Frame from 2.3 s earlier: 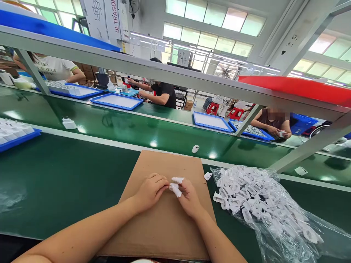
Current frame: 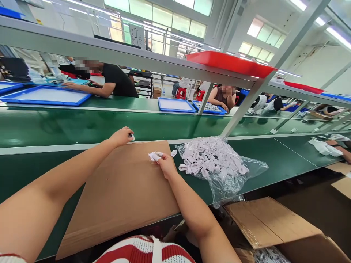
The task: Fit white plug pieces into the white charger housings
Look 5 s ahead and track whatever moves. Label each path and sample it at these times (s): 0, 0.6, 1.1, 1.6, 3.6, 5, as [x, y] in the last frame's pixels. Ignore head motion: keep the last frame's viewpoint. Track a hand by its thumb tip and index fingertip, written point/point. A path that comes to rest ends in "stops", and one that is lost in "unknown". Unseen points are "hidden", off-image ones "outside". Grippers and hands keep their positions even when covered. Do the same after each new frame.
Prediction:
white charger housing: [131, 137] [129, 166] [124, 166] [127, 167] [112, 134] [112, 134]
handful of white plug pieces: [153, 156] [147, 162] [143, 166] [142, 167] [144, 164] [143, 167]
left hand: [133, 140]/[134, 138] [140, 169]/[141, 160] [143, 170]/[143, 164] [142, 170]/[142, 168] [139, 165]/[138, 164] [139, 166]/[137, 165]
right hand: [151, 156]/[152, 154] [144, 161]/[146, 157] [144, 167]/[138, 164] [146, 169]/[139, 168] [140, 165]/[141, 159] [138, 167]/[139, 163]

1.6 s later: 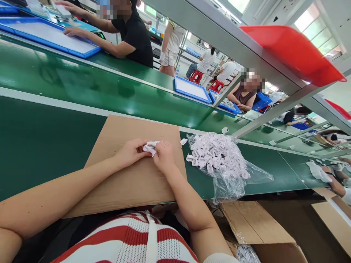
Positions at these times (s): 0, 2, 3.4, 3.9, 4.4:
white charger housing: [147, 148] [128, 104] [128, 104] hidden hidden
left hand: [153, 151]/[151, 148] [150, 145]/[147, 143] [150, 146]/[147, 144] [150, 147]/[148, 143] [150, 145]/[151, 141]
right hand: [155, 151]/[149, 147] [150, 145]/[152, 139] [148, 147]/[149, 142] [149, 146]/[151, 145] [155, 145]/[154, 144]

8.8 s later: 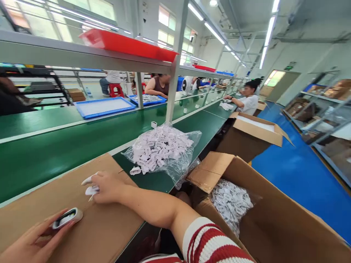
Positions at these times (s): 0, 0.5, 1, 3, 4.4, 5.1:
white charger housing: hidden [56, 216] [8, 243] hidden outside outside
white charger housing: [154, 125] [154, 125] [154, 125] [154, 125] [154, 125] [92, 158]
handful of white plug pieces: [92, 191] [89, 193] [82, 207] [87, 184] [93, 186] [94, 181]
right hand: [93, 196]/[87, 189] [82, 195]/[78, 191] [85, 206]/[71, 209] [85, 191]/[85, 185] [95, 192]/[86, 187] [86, 186]/[91, 180]

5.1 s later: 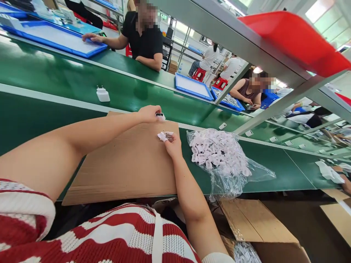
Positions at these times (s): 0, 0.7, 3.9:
white charger housing: [161, 117] [143, 139] [91, 100]
handful of white plug pieces: [163, 136] [151, 139] hidden
left hand: [158, 121]/[159, 115] [148, 144]/[148, 138] [72, 172]/[79, 141]
right hand: [159, 135]/[162, 133] [151, 140]/[148, 134] [160, 175]/[166, 158]

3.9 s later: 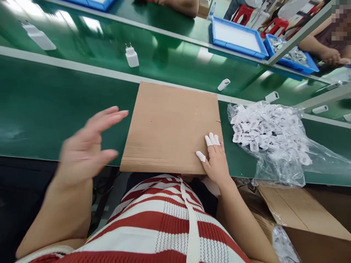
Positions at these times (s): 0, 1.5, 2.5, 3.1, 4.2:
left hand: [127, 145]/[126, 114] [131, 150]/[139, 131] [130, 153]/[136, 134] [131, 151]/[137, 133] [139, 155]/[143, 143]
right hand: [199, 152]/[204, 135] [208, 153]/[206, 140] stops

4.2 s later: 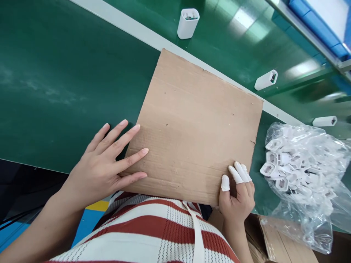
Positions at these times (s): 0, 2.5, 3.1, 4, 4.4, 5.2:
white charger housing: [266, 80] hidden hidden hidden [198, 112] [198, 112]
white charger housing: [325, 121] [325, 121] [347, 110] [242, 131] [250, 192] [237, 177]
handful of white plug pieces: hidden hidden hidden [304, 161] [262, 161] [225, 149]
right hand: [224, 177]/[230, 166] [276, 149]/[278, 142] [277, 150]/[282, 143] [309, 168]/[311, 151] [267, 161]/[269, 148] [229, 153]/[221, 140]

